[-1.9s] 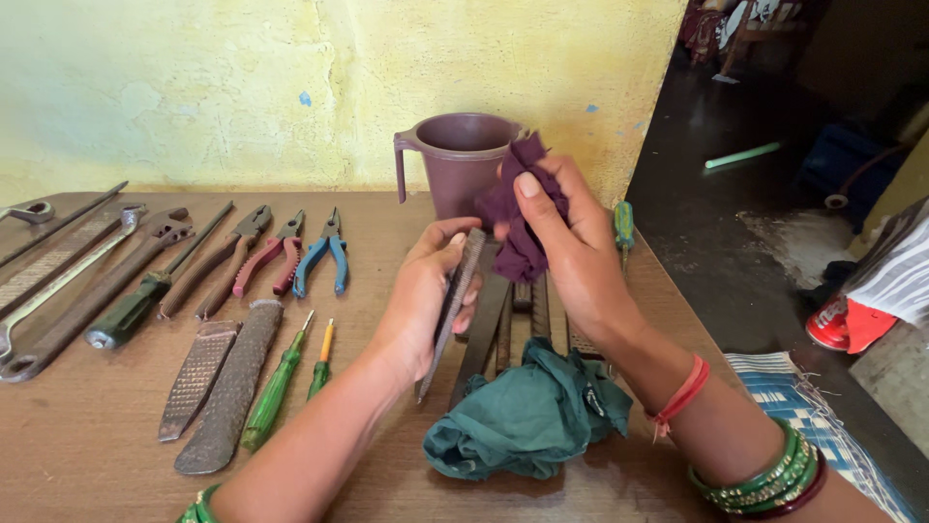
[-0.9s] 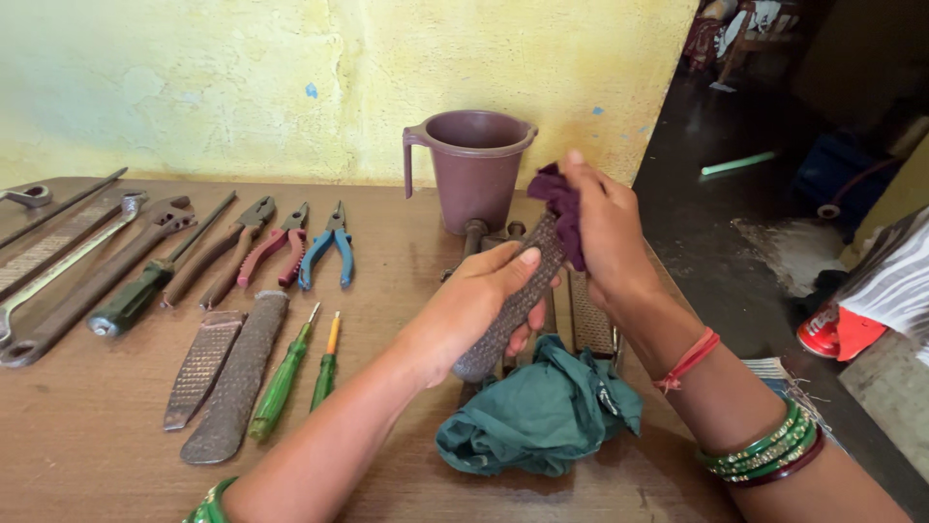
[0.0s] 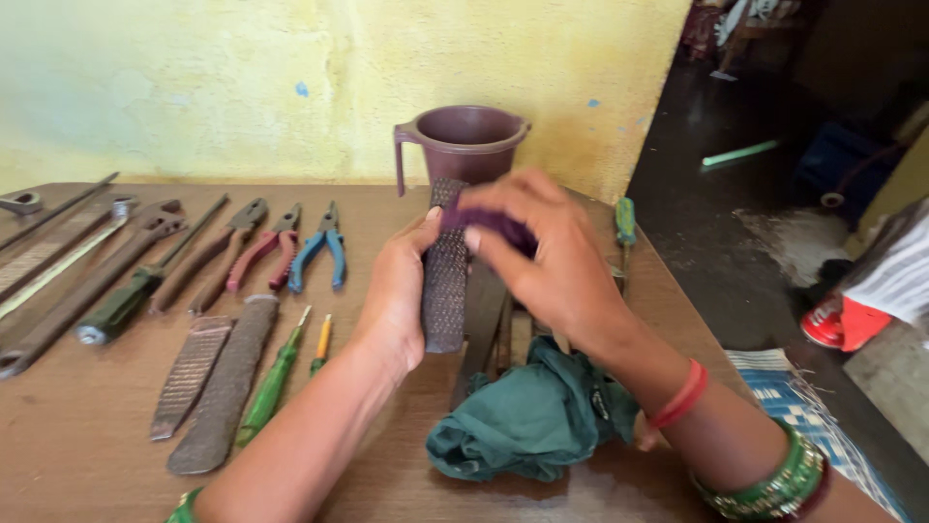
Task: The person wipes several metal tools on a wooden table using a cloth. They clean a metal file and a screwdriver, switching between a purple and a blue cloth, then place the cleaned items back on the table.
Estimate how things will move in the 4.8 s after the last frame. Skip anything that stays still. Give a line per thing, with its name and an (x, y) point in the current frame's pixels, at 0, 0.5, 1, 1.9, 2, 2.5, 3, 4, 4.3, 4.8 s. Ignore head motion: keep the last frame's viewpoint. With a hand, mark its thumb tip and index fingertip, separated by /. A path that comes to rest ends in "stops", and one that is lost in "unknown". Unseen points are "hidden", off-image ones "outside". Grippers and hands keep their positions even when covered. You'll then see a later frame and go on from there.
flat metal rasp file: (444, 267) (433, 264) (447, 272) (448, 254) (433, 261) (450, 283) (427, 267) (451, 280) (425, 263) (443, 271)
purple cloth: (491, 225) (460, 308) (470, 243) (475, 272) (466, 299) (470, 248) (475, 248) (480, 255) (468, 327) (486, 245)
left hand: (434, 212)/(464, 215) (410, 212)/(452, 213) (426, 214)/(463, 224) (421, 211)/(458, 218) (405, 211)/(446, 205) (427, 230)/(460, 232) (398, 211)/(434, 219) (429, 220)/(461, 227) (398, 207)/(436, 204) (421, 211)/(458, 224)
right hand: (477, 238)/(468, 205) (454, 329)/(430, 311) (468, 262)/(449, 220) (475, 291)/(451, 257) (464, 321)/(437, 287) (470, 268)/(450, 222) (466, 273)/(451, 228) (472, 273)/(451, 235) (469, 352)/(432, 333) (470, 258)/(448, 219)

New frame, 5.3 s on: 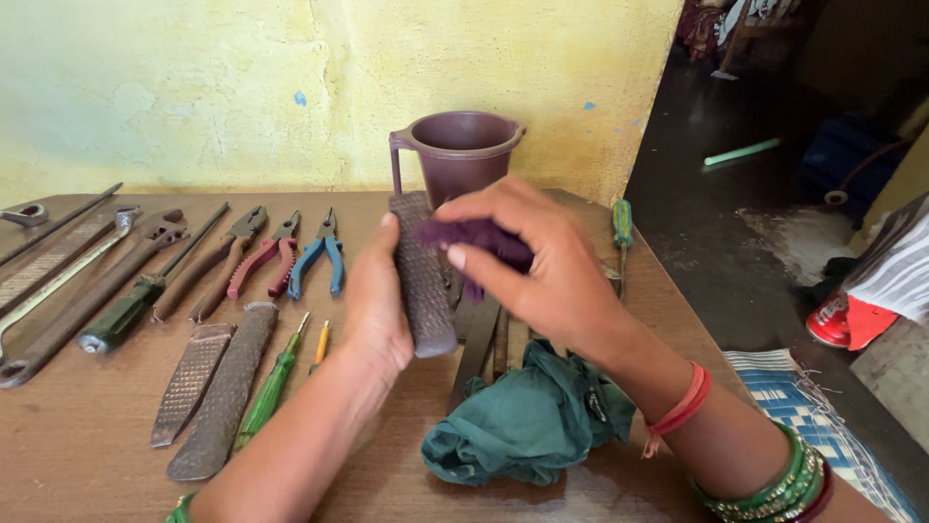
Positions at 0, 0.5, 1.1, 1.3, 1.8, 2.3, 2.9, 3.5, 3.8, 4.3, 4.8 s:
flat metal rasp file: (421, 276) (435, 249) (452, 286) (428, 258) (429, 290) (399, 267) (434, 318) (458, 298) (407, 267) (457, 298) (395, 266)
purple cloth: (479, 240) (460, 293) (486, 241) (462, 295) (484, 239) (464, 300) (450, 289) (476, 242) (449, 318) (474, 248) (477, 325)
left hand: (388, 224)/(427, 230) (409, 218)/(446, 230) (421, 215)/(457, 221) (398, 211)/(436, 223) (415, 227)/(430, 211) (360, 203)/(396, 201) (391, 218)/(433, 221) (424, 217)/(453, 212) (373, 211)/(403, 201) (425, 210)/(457, 195) (335, 201)/(365, 183)
right hand: (463, 260)/(453, 222) (450, 311)/(431, 279) (470, 255)/(458, 212) (455, 311)/(431, 277) (461, 250)/(454, 218) (432, 326)/(411, 305) (445, 311)/(416, 270) (458, 261)/(448, 212) (444, 340)/(411, 304) (458, 266)/(448, 220) (478, 351)/(447, 341)

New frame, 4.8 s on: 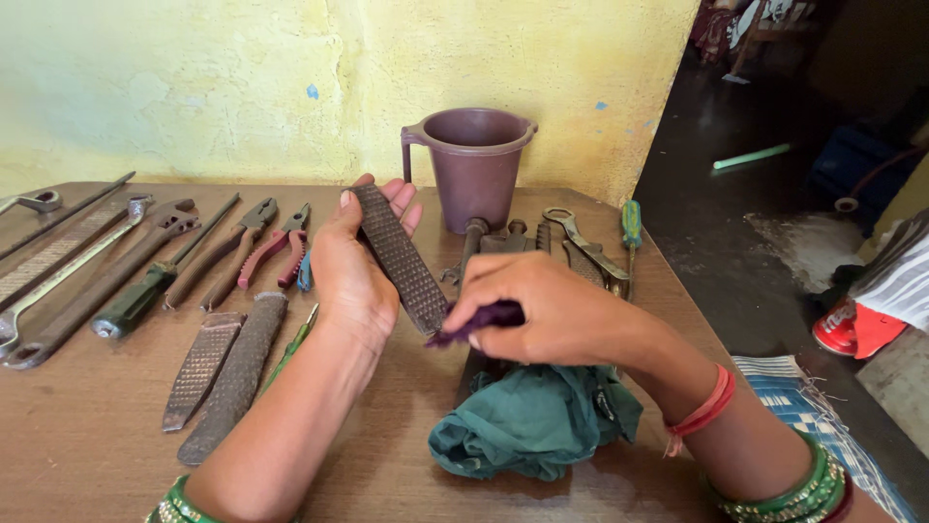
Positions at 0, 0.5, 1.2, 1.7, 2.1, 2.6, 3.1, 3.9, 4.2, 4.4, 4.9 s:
flat metal rasp file: (401, 259) (407, 260) (427, 279) (449, 302) (429, 294) (425, 321) (454, 271) (471, 279) (457, 256) (459, 231) (484, 243)
purple cloth: (485, 317) (487, 315) (512, 352) stops
teal blue cloth: (531, 420) (531, 420) (556, 267) (580, 161) (440, 209) (391, 215) (443, 166) (472, 157) (514, 145) (511, 131) (493, 139)
left hand: (342, 192)/(372, 174) (365, 189)/(390, 171) (401, 205)/(429, 187) (445, 209)/(484, 209) (403, 190)/(436, 181) (350, 177)/(387, 150) (413, 182)/(434, 163) (461, 194)/(469, 185) (473, 215)/(475, 217) (484, 246)/(475, 225) (512, 260)/(504, 245)
right hand: (482, 345)/(452, 334) (468, 354)/(456, 322) (581, 184)/(559, 167) (670, 77)/(655, 81) (437, 198)/(432, 166) (391, 251)/(405, 176) (432, 182)/(439, 177) (459, 165)/(453, 156) (510, 130)/(517, 126) (481, 138)/(506, 95) (497, 139)/(495, 149)

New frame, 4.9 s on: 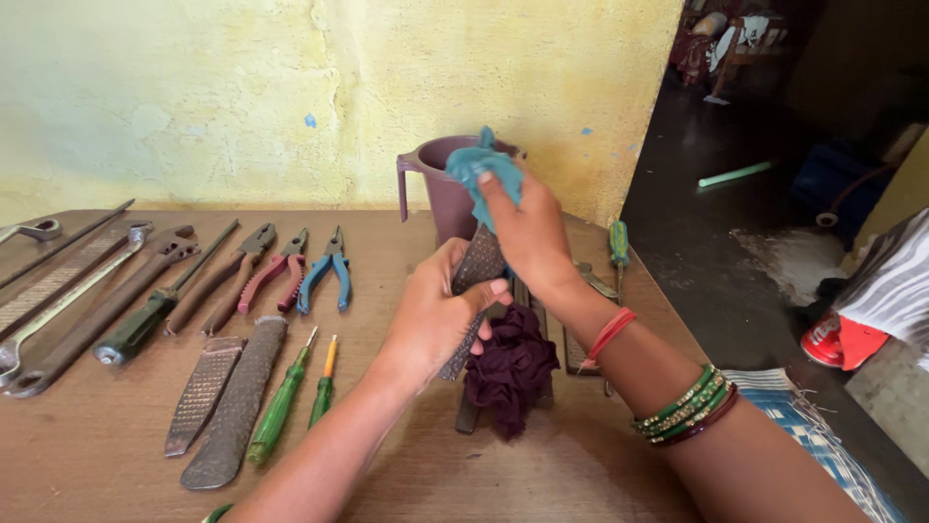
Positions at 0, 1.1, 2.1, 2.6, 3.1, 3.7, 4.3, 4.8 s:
flat metal rasp file: (476, 270) (432, 263) (352, 200) (409, 262) (360, 235) (424, 285) (402, 251) (400, 258)
teal blue cloth: (482, 173) (467, 203) (390, 243) (439, 203) (399, 265) (423, 241) (435, 226) (403, 259)
left hand: (503, 286)/(495, 272) (414, 212)/(432, 222) (342, 217)/(366, 205) (362, 213)/(373, 194) (339, 218)/(350, 207) (360, 219)/(374, 205) (344, 211)/(365, 197) (320, 190)/(363, 208)
right hand: (486, 173)/(484, 181) (468, 186)/(457, 183) (389, 259)/(403, 201) (442, 214)/(446, 165) (385, 279)/(381, 250) (406, 253)/(414, 221) (419, 225)/(413, 221) (383, 275)/(383, 248)

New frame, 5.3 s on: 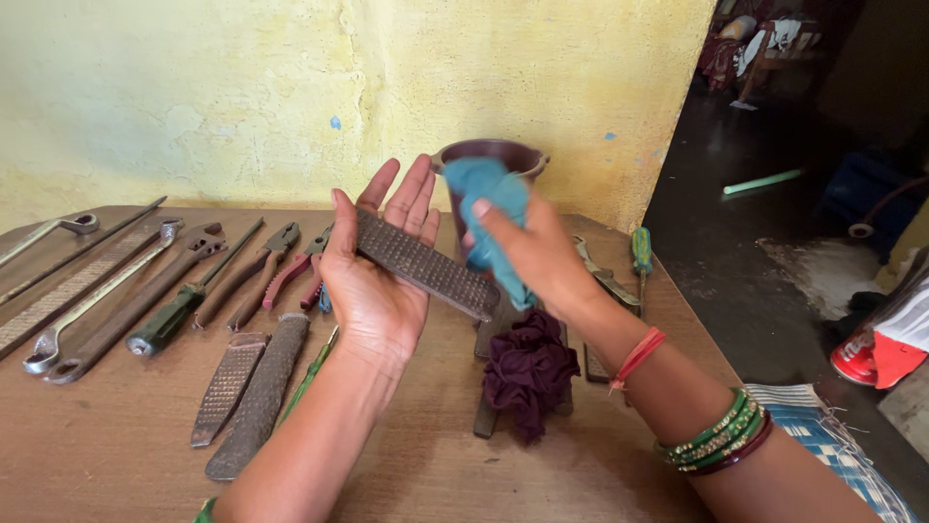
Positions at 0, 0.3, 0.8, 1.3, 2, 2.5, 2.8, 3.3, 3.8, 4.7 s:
flat metal rasp file: (422, 266) (432, 270) (449, 277) (459, 260) (403, 273) (348, 256) (308, 282) (182, 376) (132, 412) (129, 415)
teal blue cloth: (489, 215) (401, 238) (471, 214) (459, 203) (459, 254) (445, 330) (399, 358) (288, 464) outside outside
left hand: (329, 190)/(394, 162) (351, 197)/(408, 167) (386, 188)/(440, 164) (475, 264)/(485, 244) (361, 188)/(388, 158) (355, 163)/(409, 153) (321, 216)/(347, 237) (198, 341)/(210, 299) (157, 384)/(169, 346) (164, 384)/(168, 353)
right hand: (473, 198)/(467, 190) (400, 245)/(427, 210) (461, 211)/(476, 195) (451, 207)/(469, 174) (441, 241)/(434, 227) (381, 285)/(382, 285) (344, 299)/(333, 304) (195, 422)/(223, 336) outside/(150, 423) outside/(146, 432)

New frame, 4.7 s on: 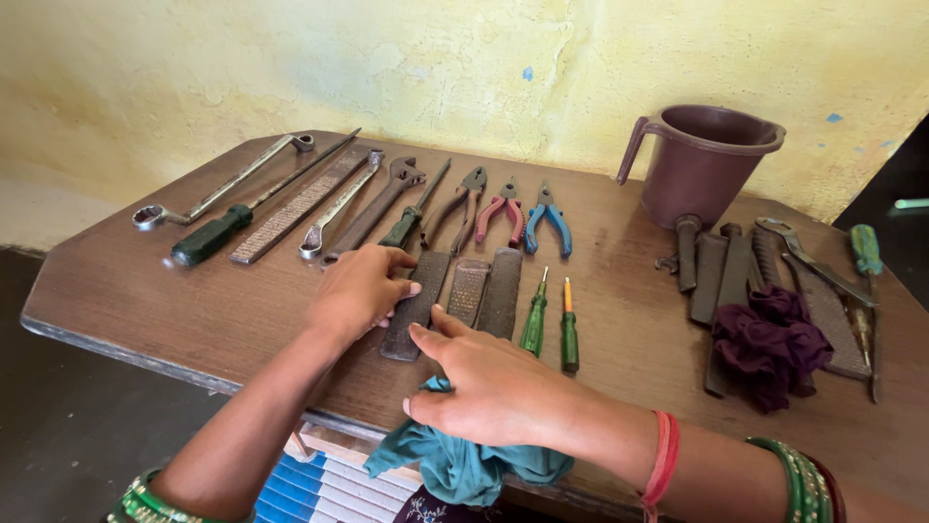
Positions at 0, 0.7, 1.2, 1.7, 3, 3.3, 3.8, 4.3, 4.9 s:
flat metal rasp file: (417, 305) (470, 317) stops
purple cloth: (769, 346) (769, 346) (769, 346) (780, 316) outside outside outside (776, 82) (608, 172)
teal blue cloth: (464, 458) (587, 334) (780, 302) (863, 319) (857, 397) stops
screwdriver with green and blue handle: (868, 264) (868, 264) (868, 264) hidden (873, 258) (863, 248) (859, 167) (660, 140) hidden
left hand: (416, 288)/(412, 263) (502, 271)/(497, 265) (743, 352)/(709, 321) (798, 328)/(780, 297) (867, 261)/(878, 250) (868, 267)/(861, 247) (908, 162)/(895, 154) (665, 55)/(667, 60) (577, 123)/(607, 86)
right hand: (417, 407)/(419, 323) (557, 291)/(573, 302) (780, 234)/(771, 236) (879, 255)/(861, 249) outside outside/(928, 248) outside (787, 102)/(821, 30) (620, 201)/(627, 118)

